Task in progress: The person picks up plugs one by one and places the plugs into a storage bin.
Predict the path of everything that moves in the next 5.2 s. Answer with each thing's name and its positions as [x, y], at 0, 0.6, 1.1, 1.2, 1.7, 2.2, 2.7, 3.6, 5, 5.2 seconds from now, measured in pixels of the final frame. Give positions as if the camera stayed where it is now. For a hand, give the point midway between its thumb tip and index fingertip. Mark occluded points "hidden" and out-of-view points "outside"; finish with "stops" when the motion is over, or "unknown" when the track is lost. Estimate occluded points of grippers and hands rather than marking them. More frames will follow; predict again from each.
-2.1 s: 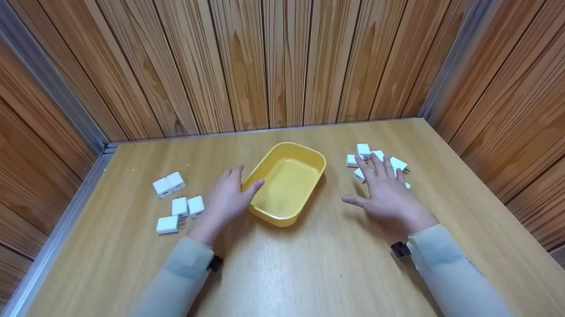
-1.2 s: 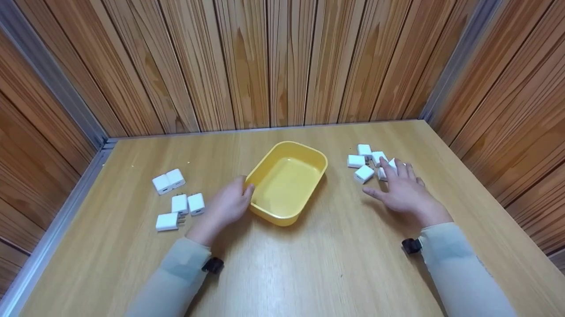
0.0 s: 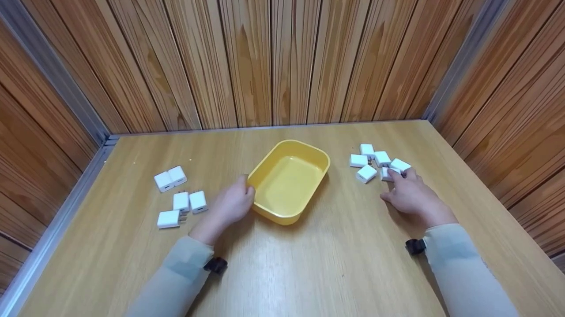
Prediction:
white plug adapter: hidden [396, 188] [396, 188] [396, 188] [391, 184] [379, 175] [347, 167] [313, 159] [295, 168] [294, 169]
right hand: [388, 182] [397, 190] [395, 195] [395, 196] [391, 187] [376, 172] [346, 165] [313, 161] [298, 167] [296, 167]

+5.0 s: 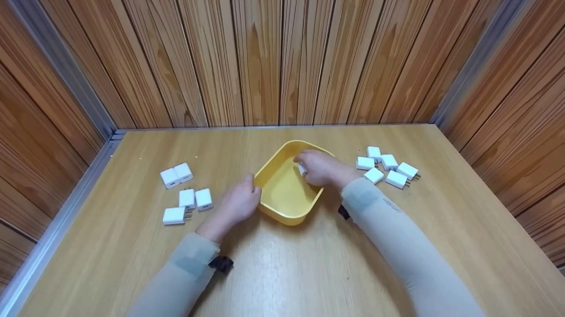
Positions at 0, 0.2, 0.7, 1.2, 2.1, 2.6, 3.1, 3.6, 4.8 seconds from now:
right hand: [305, 167] [302, 168] [297, 166] [295, 166] [298, 165] [299, 163] [302, 151] [326, 147] [371, 159]

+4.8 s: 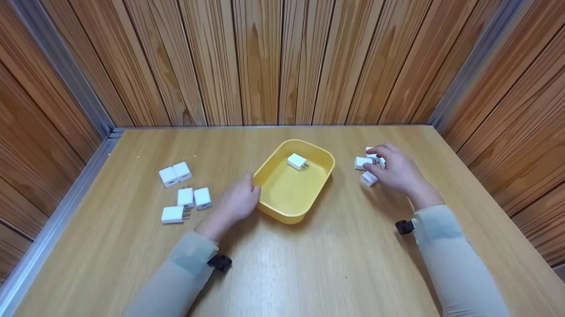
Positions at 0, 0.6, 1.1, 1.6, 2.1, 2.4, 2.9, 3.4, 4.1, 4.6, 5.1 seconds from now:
white plug adapter: [369, 178] [369, 178] [368, 178] [366, 179] [366, 179] [365, 181] [363, 181] [363, 181] [360, 172] [357, 166] [350, 161]
right hand: [369, 159] [372, 175] [370, 179] [365, 178] [364, 179] [365, 180] [364, 182] [362, 181] [360, 170] [357, 163] [350, 159]

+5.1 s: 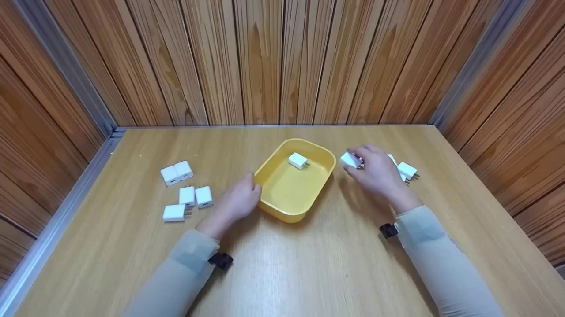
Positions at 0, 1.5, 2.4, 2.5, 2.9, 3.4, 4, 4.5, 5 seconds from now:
white plug adapter: [350, 160] [316, 160] [300, 165] [298, 167] [294, 170] [293, 171] [291, 169] [288, 166] [287, 166]
right hand: [350, 158] [316, 159] [301, 166] [300, 167] [298, 171] [299, 172] [297, 172] [294, 170] [292, 170]

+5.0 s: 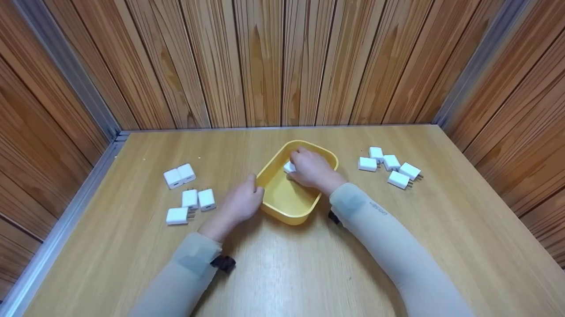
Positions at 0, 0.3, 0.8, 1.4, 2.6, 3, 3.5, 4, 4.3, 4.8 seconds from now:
right hand: [295, 171] [293, 169] [301, 158] [323, 155] [363, 155] [368, 155] [375, 161] [379, 166] [385, 166] [392, 177]

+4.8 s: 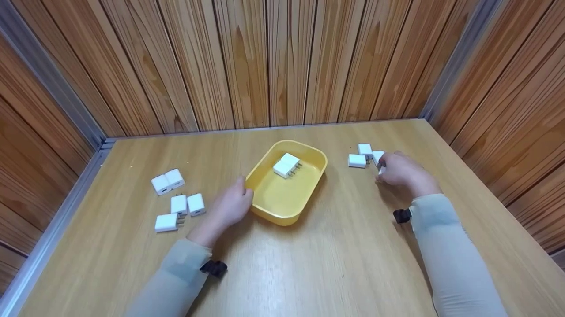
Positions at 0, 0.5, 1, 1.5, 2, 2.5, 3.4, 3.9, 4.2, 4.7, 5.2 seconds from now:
white plug adapter: [381, 171] [380, 173] [378, 174] [378, 174] [377, 175] [375, 174] [369, 170] [365, 164] [363, 162] [358, 157] [350, 156]
right hand: [381, 172] [382, 174] [381, 175] [380, 177] [378, 177] [377, 177] [370, 173] [367, 165] [365, 161] [359, 156] [351, 154]

